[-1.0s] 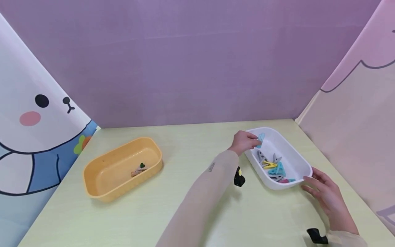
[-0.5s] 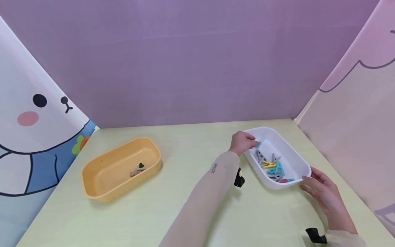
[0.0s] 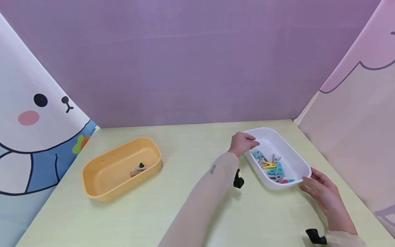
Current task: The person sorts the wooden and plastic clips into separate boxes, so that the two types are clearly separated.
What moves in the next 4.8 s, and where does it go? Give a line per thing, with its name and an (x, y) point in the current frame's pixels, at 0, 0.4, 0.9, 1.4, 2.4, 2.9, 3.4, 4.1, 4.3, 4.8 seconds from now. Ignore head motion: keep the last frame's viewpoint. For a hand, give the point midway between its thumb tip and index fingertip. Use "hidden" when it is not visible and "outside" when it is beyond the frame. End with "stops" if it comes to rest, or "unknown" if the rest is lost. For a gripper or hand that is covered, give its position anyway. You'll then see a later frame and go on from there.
red plastic clip: hidden (232, 169) (232, 169) (232, 169) (230, 170) (230, 171) (230, 171) (235, 162) (238, 159) (247, 152)
left hand: (257, 142) (254, 141) (247, 146) (238, 156) (233, 173) (232, 176) (231, 174) (237, 163) (239, 158) (247, 150)

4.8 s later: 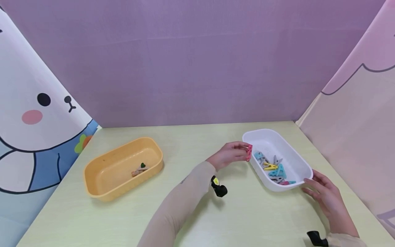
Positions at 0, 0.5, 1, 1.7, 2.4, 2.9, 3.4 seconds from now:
red plastic clip: (249, 153) (263, 152) (271, 151) (274, 147) (274, 150) (274, 165) (274, 165)
left hand: (249, 151) (262, 150) (271, 149) stops

